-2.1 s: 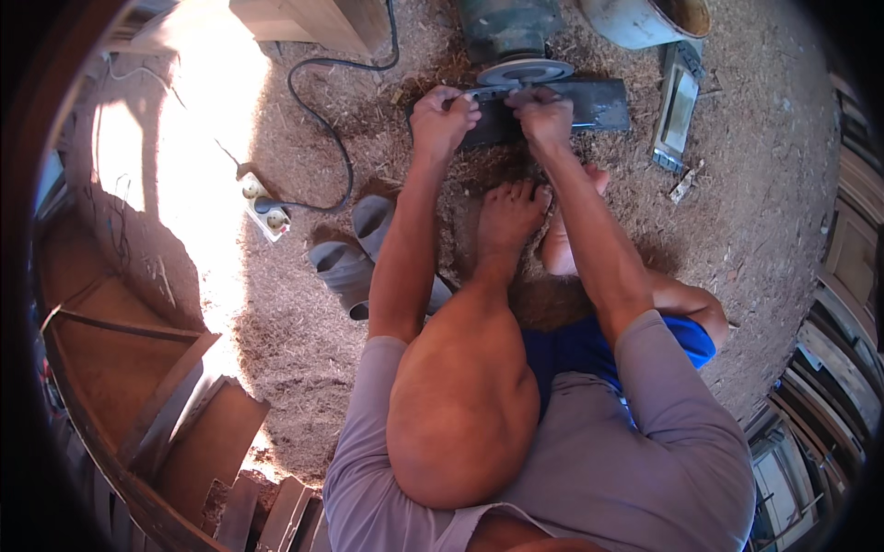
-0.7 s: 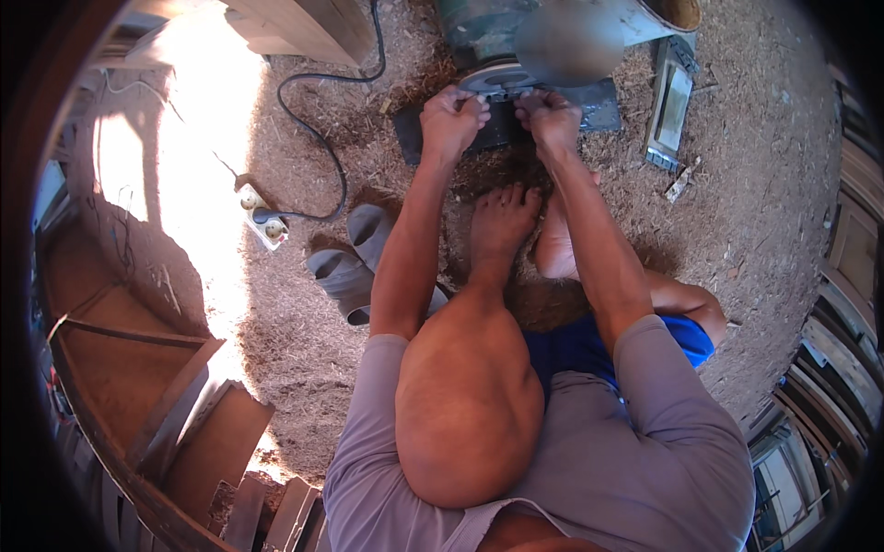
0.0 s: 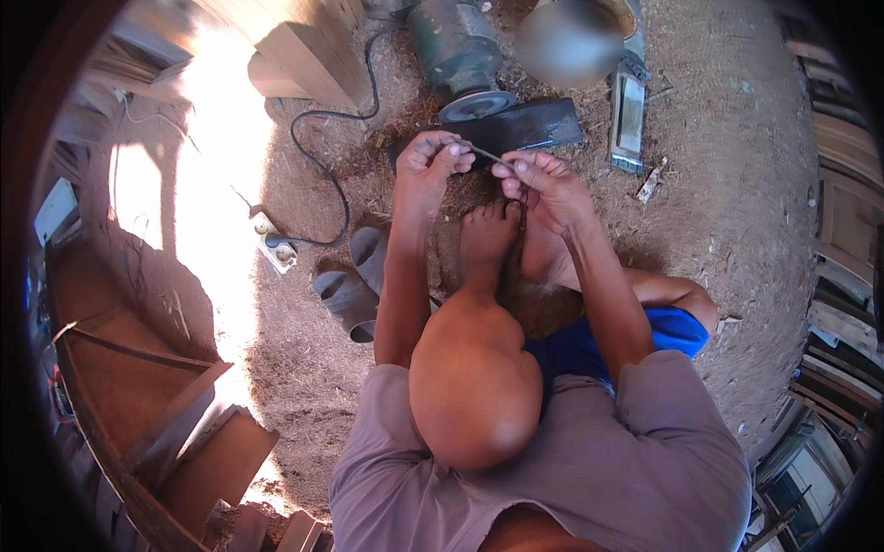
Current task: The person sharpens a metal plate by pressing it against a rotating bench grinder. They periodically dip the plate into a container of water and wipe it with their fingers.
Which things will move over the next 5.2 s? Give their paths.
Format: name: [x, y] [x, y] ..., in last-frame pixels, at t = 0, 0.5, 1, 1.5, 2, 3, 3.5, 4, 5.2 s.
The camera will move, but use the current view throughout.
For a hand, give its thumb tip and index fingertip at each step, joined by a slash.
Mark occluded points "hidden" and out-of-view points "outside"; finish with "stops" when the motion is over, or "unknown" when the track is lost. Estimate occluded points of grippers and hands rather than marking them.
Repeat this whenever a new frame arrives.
small slotted metal plate: [486, 153] [550, 182] [589, 182] [582, 184] [579, 181] [610, 180] [593, 176] [591, 175] [576, 177]
left hand: [454, 145]/[456, 138] [533, 149]/[541, 140] [574, 164]/[576, 169] [569, 166]/[571, 167] [563, 161]/[568, 159] [593, 233]/[609, 170] [608, 198]/[600, 175] [608, 192]/[592, 178] [580, 192]/[573, 169]
right hand: [520, 162]/[509, 158] [587, 218]/[583, 195] [619, 214]/[612, 199] [613, 210]/[606, 197] [611, 202]/[605, 193] [609, 204]/[611, 198] [607, 191]/[598, 187] [602, 183]/[590, 186] [595, 193]/[584, 190]

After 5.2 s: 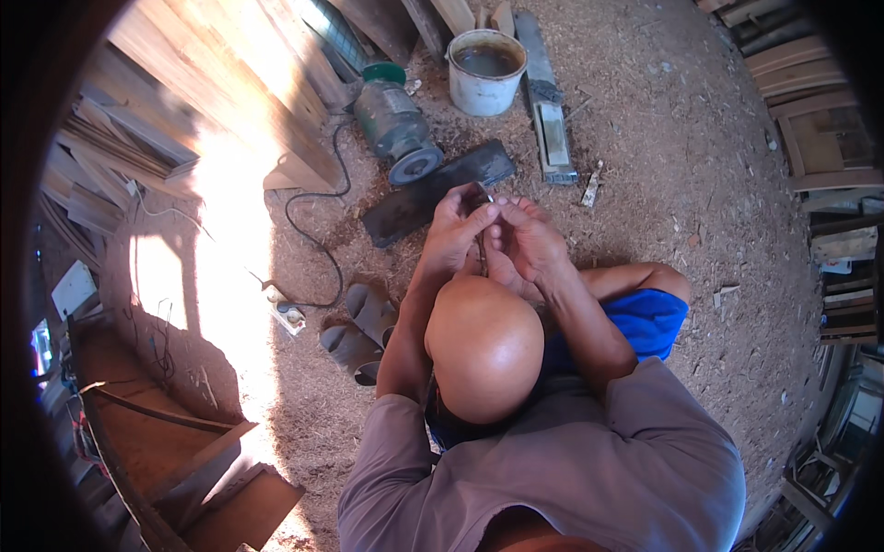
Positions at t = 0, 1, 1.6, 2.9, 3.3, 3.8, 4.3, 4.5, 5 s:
small slotted metal plate: [486, 193] [499, 177] [500, 179] [469, 219] [468, 225] [469, 220] [447, 202] [441, 194] [437, 183]
left hand: [492, 204]/[487, 190] [471, 192]/[474, 188] [467, 192]/[471, 187] [452, 205]/[473, 189] [439, 205]/[469, 195] [446, 205]/[458, 195] [431, 210]/[427, 209] [429, 207]/[424, 209] [420, 195]/[420, 196]
right hand: [503, 200]/[494, 201] [531, 174]/[524, 177] [538, 178]/[529, 180] [489, 226]/[483, 226] [487, 235]/[482, 234] [496, 223]/[481, 226] [464, 201]/[463, 202] [456, 191]/[459, 189] [449, 183]/[454, 179]

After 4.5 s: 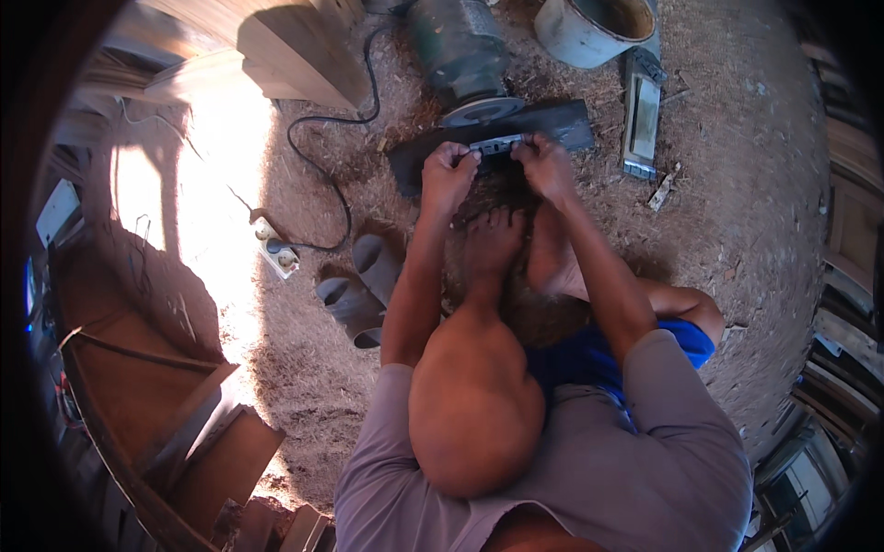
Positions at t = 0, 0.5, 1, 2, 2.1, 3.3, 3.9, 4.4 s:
small slotted metal plate: [496, 144] [492, 127] [489, 127] [484, 127] stops
left hand: [476, 155]/[469, 155] [468, 137]/[467, 137] [468, 133]/[467, 133] [466, 131]/[465, 132] stops
right hand: [517, 147]/[520, 144] [508, 131]/[514, 126] [505, 129]/[512, 125] stops

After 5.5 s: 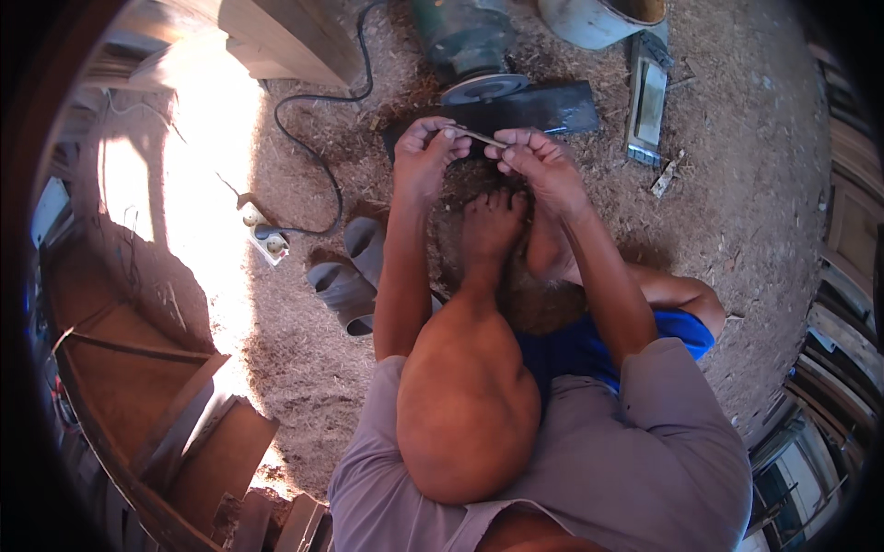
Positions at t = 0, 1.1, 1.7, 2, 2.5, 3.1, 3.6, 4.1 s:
small slotted metal plate: [478, 137] [503, 158] [507, 159] [504, 159] [519, 168] outside outside outside
left hand: [452, 128]/[452, 122] [492, 148]/[500, 150] [495, 146]/[501, 149] [491, 146]/[499, 148] [481, 150]/[488, 140] [458, 185]/[466, 177] [449, 194]/[453, 179] [456, 204]/[457, 189]
right hand: [510, 146]/[502, 135] [527, 170]/[521, 171] [531, 167]/[525, 168] [526, 170]/[521, 168] [535, 177]/[527, 163] outside [601, 5]/[601, 6] outside

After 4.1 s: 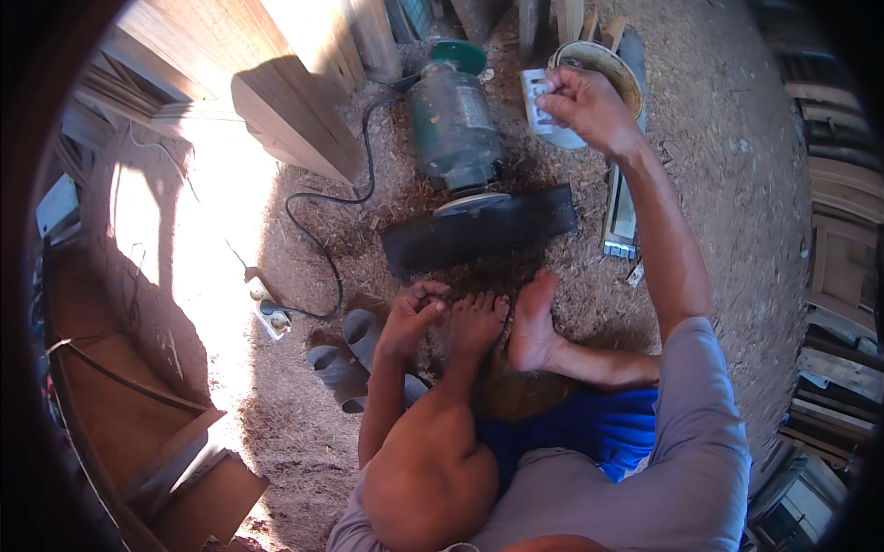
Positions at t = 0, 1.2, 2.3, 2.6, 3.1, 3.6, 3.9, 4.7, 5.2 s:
small slotted metal plate: [536, 101] [452, 272] [440, 295] [435, 284] [436, 282] [439, 281] [444, 277] [476, 262] [483, 248]
left hand: [445, 305]/[446, 291] [432, 261]/[435, 261] [411, 281]/[439, 265] [431, 296]/[459, 265] [430, 302]/[457, 271] [429, 296]/[454, 263] [432, 263]/[434, 248] [467, 258]/[470, 256] [459, 253]/[458, 252]
right hand: [542, 102]/[549, 102] [469, 280]/[463, 276] [457, 301]/[450, 297] [452, 291]/[446, 291] [451, 287]/[444, 285] [454, 288]/[447, 287] [461, 286]/[457, 281] [482, 278]/[482, 268] [507, 249]/[504, 247]

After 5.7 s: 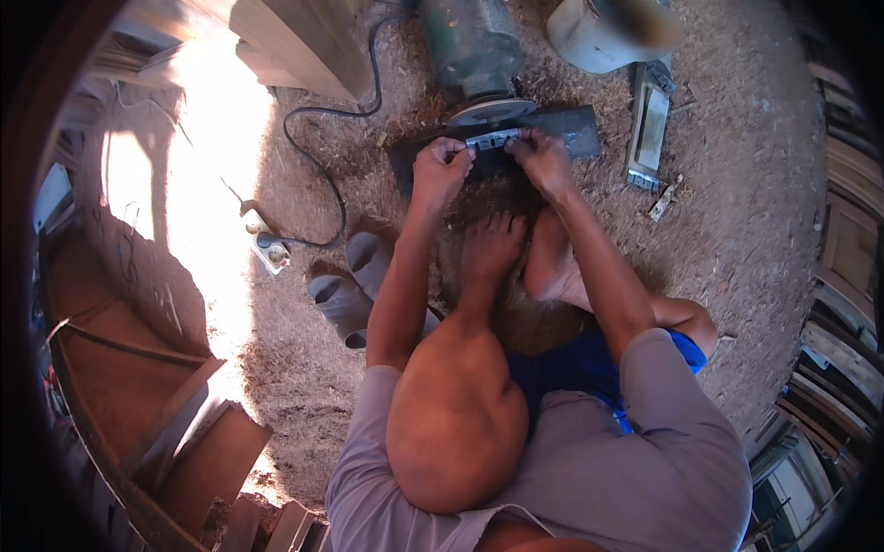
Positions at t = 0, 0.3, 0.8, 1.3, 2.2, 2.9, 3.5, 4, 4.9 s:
small slotted metal plate: [492, 139] [489, 131] [488, 131] [491, 129] [488, 129] [485, 130] [485, 129] [485, 130] [476, 130]
left hand: [470, 152]/[465, 150] [467, 142]/[463, 143] [463, 134]/[463, 134] [467, 132]/[467, 131] [466, 131]/[467, 132] [462, 132]/[464, 132] [463, 131]/[463, 132] [464, 131]/[465, 132] [453, 134]/[454, 134]
right hand: [509, 144]/[512, 140] [506, 135]/[507, 133] [506, 131]/[511, 128] [508, 130]/[511, 127] [506, 129]/[509, 127] [504, 131]/[506, 131] [504, 130]/[506, 129] [505, 130]/[508, 129] [496, 132]/[501, 130]

